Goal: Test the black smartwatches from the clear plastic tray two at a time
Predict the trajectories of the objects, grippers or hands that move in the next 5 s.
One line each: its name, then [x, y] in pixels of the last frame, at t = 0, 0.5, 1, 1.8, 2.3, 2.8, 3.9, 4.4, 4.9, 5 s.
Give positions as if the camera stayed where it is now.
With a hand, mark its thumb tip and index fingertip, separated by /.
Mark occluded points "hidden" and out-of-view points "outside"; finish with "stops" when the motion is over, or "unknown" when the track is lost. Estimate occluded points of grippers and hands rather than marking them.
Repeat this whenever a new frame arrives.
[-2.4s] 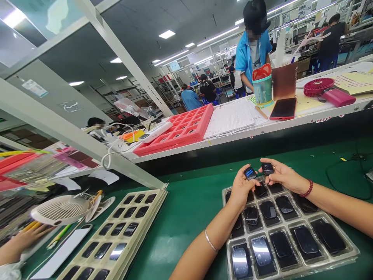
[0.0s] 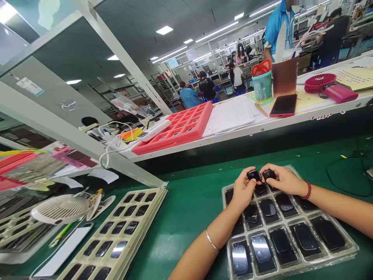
black smartwatch: [253, 176] [253, 177] [252, 177] [250, 174] [248, 274] [242, 270] [242, 169] [238, 179] [233, 195] [242, 175]
black smartwatch: [269, 175] [269, 176] [269, 176] [268, 174] [270, 178] [271, 180] [267, 164] stops
right hand: [268, 181]/[261, 176] [267, 177]/[261, 175] [267, 179]/[261, 176] [268, 182]/[261, 175] [266, 180]/[261, 173] [280, 177]/[263, 168] [265, 165]/[256, 158] unknown

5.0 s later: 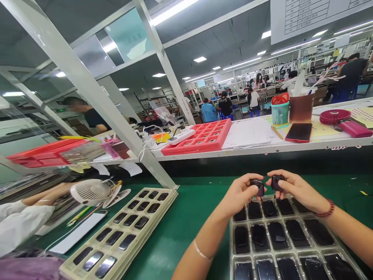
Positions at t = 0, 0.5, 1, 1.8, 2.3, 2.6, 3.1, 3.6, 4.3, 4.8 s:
black smartwatch: [257, 187] [257, 184] [256, 182] [262, 182] [262, 183] [262, 183] [257, 182] [257, 184] [285, 195] hidden
black smartwatch: [278, 183] [272, 184] [273, 183] [270, 184] [270, 184] [270, 184] [271, 182] [276, 187] [302, 202] [301, 198]
left hand: [262, 192]/[262, 180] [260, 187]/[260, 181] [259, 188]/[258, 176] [264, 188]/[262, 178] [264, 188]/[262, 179] [264, 188]/[262, 180] [260, 187]/[259, 178] [260, 187]/[260, 180] [290, 197]/[290, 196] [245, 240]/[245, 231]
right hand: [279, 185]/[269, 176] [272, 188]/[265, 178] [272, 189]/[266, 176] [270, 188]/[264, 179] [270, 188]/[264, 180] [270, 189]/[264, 180] [272, 188]/[265, 178] [275, 184]/[273, 184] [304, 195]/[295, 192] [280, 222]/[275, 221]

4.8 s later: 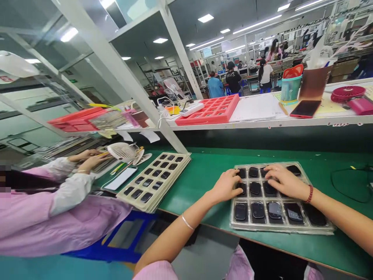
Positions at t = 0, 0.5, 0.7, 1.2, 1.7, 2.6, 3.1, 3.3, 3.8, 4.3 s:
black smartwatch: [241, 190] [250, 171] [251, 170] [249, 164] [251, 165] [253, 166] [254, 169] stops
black smartwatch: [255, 189] [261, 172] [264, 171] [263, 164] [265, 162] [266, 167] [270, 170] stops
left hand: [242, 190]/[242, 184] [252, 170]/[253, 166] [253, 166]/[255, 161] [249, 162]/[252, 155] [249, 161]/[254, 159] [255, 170]/[257, 162] [257, 167]/[258, 164] [258, 169]/[259, 164] stops
right hand: [270, 181]/[266, 180] [258, 176]/[260, 174] [261, 168]/[259, 165] [264, 162]/[259, 156] [268, 163]/[262, 159] [267, 170]/[261, 163] [266, 167]/[264, 168] [265, 169]/[263, 167] [264, 169]/[262, 169] [264, 170]/[262, 169]

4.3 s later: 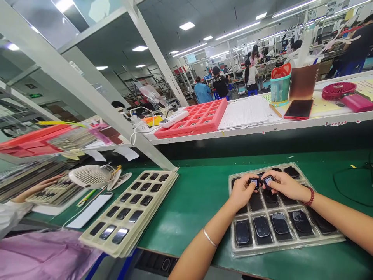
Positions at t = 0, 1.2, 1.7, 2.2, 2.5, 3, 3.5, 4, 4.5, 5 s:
left hand: [258, 182]/[260, 178] [251, 181]/[255, 172] [254, 185]/[255, 171] [256, 181]/[255, 170] [255, 183]/[254, 170] [255, 184]/[257, 173] stops

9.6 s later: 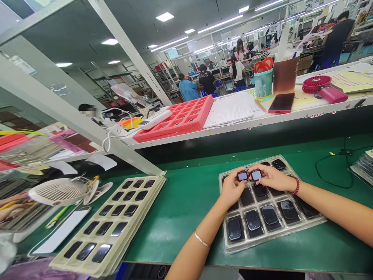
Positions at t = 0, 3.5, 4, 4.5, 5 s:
black smartwatch: [256, 175] hidden [252, 167] [253, 170] [256, 174]

